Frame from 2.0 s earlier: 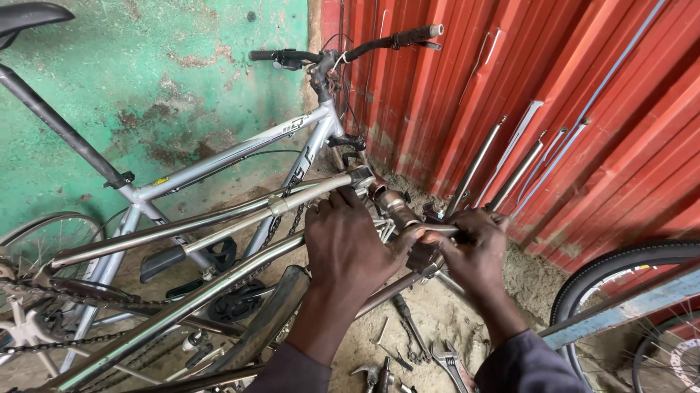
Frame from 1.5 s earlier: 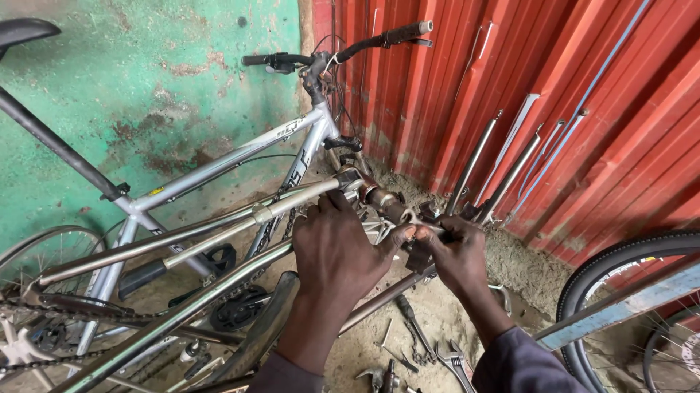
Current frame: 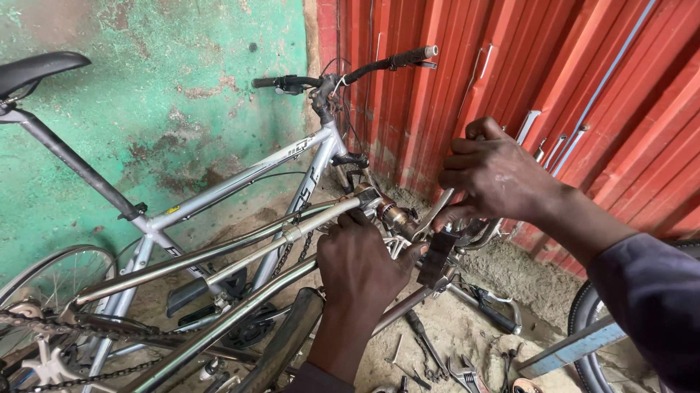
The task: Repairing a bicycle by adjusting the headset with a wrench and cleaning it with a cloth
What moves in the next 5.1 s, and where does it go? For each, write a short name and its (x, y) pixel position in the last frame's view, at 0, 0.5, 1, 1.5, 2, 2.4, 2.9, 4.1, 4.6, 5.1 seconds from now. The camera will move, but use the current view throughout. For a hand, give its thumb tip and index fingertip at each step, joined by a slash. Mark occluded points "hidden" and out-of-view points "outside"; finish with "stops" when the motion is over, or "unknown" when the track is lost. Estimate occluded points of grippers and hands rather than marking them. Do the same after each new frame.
metal wrench with cylindrical socket end: (435, 211) (437, 207) (440, 221) (442, 235) (444, 246) (447, 231) (438, 215) (439, 227) (434, 246) (429, 267)
left hand: (422, 249)/(356, 232) (423, 245)/(355, 234) (426, 231)/(374, 261) (433, 242)/(369, 265) (429, 241)/(351, 214) (432, 244)/(363, 234) (427, 243)/(357, 230) (426, 233)/(355, 228) (426, 235)/(367, 254) (399, 241)/(351, 208)
right hand: (433, 230)/(455, 190) (431, 233)/(455, 191) (401, 253)/(376, 280) (400, 267)/(383, 286) (431, 256)/(447, 254) (432, 253)/(462, 229) (433, 234)/(462, 196) (421, 237)/(440, 233) (426, 254)/(385, 250) (446, 264)/(424, 302)

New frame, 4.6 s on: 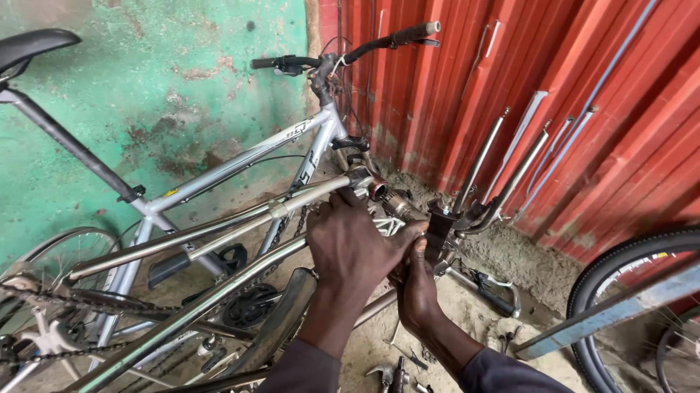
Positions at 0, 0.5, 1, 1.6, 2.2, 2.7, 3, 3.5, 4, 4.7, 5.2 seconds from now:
metal wrench with cylindrical socket end: (438, 234) (451, 261) (456, 273) outside (410, 390) stops
stained white cloth: hidden hidden hidden outside outside outside (406, 344) (425, 304) (432, 302) (406, 315) (371, 290)
left hand: (423, 220)/(363, 239) (396, 227)/(347, 192) (368, 223)/(332, 246) (377, 253)/(337, 209) (364, 242)/(337, 212) (369, 250)/(342, 209) (391, 279)/(389, 273) (388, 298)/(394, 275) (387, 273)/(387, 272) (396, 251)/(390, 245) (348, 240)/(363, 236)
right hand: (424, 240)/(383, 236) (444, 250)/(420, 289) (441, 244)/(419, 282) (402, 388)/outside outside outside (421, 289)/(408, 283) (431, 244)/(421, 252) (437, 241)/(431, 242) (391, 263)/(388, 262) (393, 209)/(391, 192)

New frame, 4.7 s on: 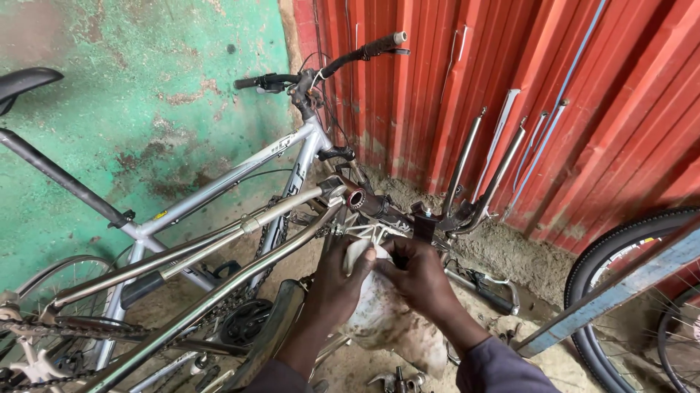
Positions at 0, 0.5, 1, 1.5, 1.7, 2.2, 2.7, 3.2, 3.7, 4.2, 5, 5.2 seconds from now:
stained white cloth: (385, 311) (353, 290) (342, 292) (339, 296) (337, 294) (340, 295) (343, 295) (345, 295) (344, 294) (338, 310) (342, 300) (342, 299)
left hand: (372, 250)/(370, 246) (330, 245)/(346, 239) (328, 247)/(339, 242) (328, 247)/(340, 240) (326, 245)/(339, 243) (330, 249)/(339, 242) (328, 247)/(339, 240) (328, 248)/(339, 241) (328, 247)/(338, 241) (339, 250)/(343, 252) (337, 250)/(331, 243) (334, 242)/(320, 249)
right hand: (373, 264)/(370, 263) (369, 211)/(367, 194) (359, 208)/(353, 192) (367, 219)/(353, 213) (366, 220)/(349, 208) (380, 224)/(361, 208) (379, 223)/(368, 206) (377, 221)/(366, 205) (365, 231)/(356, 212) (382, 234)/(365, 231) (373, 230)/(371, 206) (356, 228)/(355, 199)

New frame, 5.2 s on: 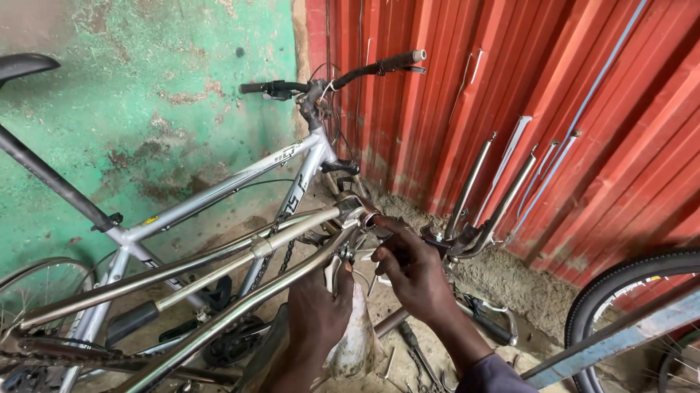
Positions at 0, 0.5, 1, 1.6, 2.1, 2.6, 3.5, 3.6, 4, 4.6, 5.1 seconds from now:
left hand: (347, 265)/(328, 271) (353, 268)/(331, 277) (352, 265)/(331, 272) (354, 262)/(334, 286) (354, 259)/(329, 253) (354, 258)/(332, 259) (351, 260)/(333, 257) (351, 260)/(335, 257) (349, 260)/(331, 244) (349, 259)/(337, 266) (350, 259)/(349, 257)
right hand: (377, 253)/(376, 220) (382, 250)/(376, 228) (385, 253)/(377, 218) (389, 242)/(370, 223) (417, 226)/(376, 225) (394, 233)/(371, 220) (376, 246)/(369, 223) (396, 237)/(374, 222) (417, 233)/(373, 224) (376, 242)/(366, 221) (368, 304)/(366, 273)

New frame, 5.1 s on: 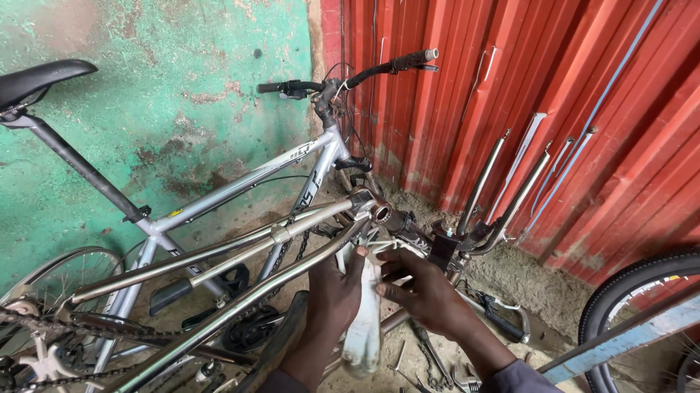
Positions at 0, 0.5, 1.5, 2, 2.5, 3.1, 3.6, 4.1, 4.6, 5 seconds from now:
stained white cloth: (363, 314) (373, 340) (341, 336) (329, 330) (323, 334) (382, 359) (436, 326) (410, 319) (397, 331) (410, 302)
left hand: (362, 247)/(361, 246) (343, 252)/(346, 266) (284, 264)/(269, 284) (278, 279)/(258, 288) (279, 281)/(269, 278) (336, 287)/(319, 304) (382, 290)/(377, 290) (380, 258)/(383, 253) (383, 258)/(386, 255) (351, 251)/(358, 258)
right hand: (378, 289)/(377, 260) (374, 298)/(375, 317) (390, 341)/(391, 328) (348, 387)/(367, 339) (347, 379)/(364, 374) (440, 294)/(442, 303) (425, 249)/(427, 248) (398, 255)/(402, 238) (393, 262)/(395, 253) (403, 227)/(403, 222)

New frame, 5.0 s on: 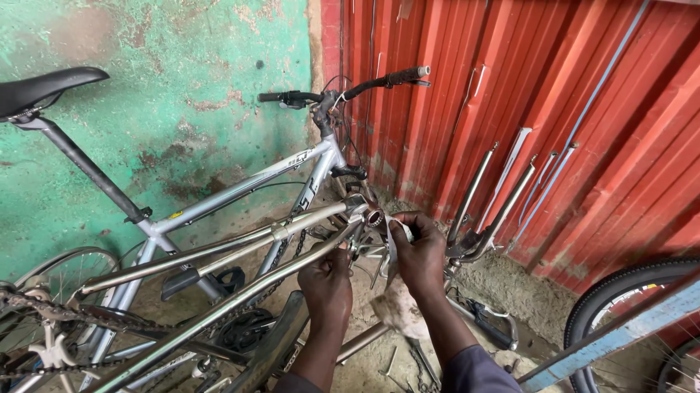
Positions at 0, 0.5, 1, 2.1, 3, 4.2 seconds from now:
stained white cloth: (398, 297) (394, 297) (391, 296) (385, 295) (385, 295) (383, 310)
left hand: (345, 249)/(352, 256) (379, 260)/(373, 230) (369, 258)/(372, 250) (331, 262)/(322, 248) (323, 250)/(324, 254) (381, 270)/(365, 258)
right hand: (393, 228)/(393, 223) (389, 220)/(389, 218) (390, 221)/(389, 220) (388, 216)/(387, 216) (387, 216)/(384, 218) (383, 244)/(387, 242)

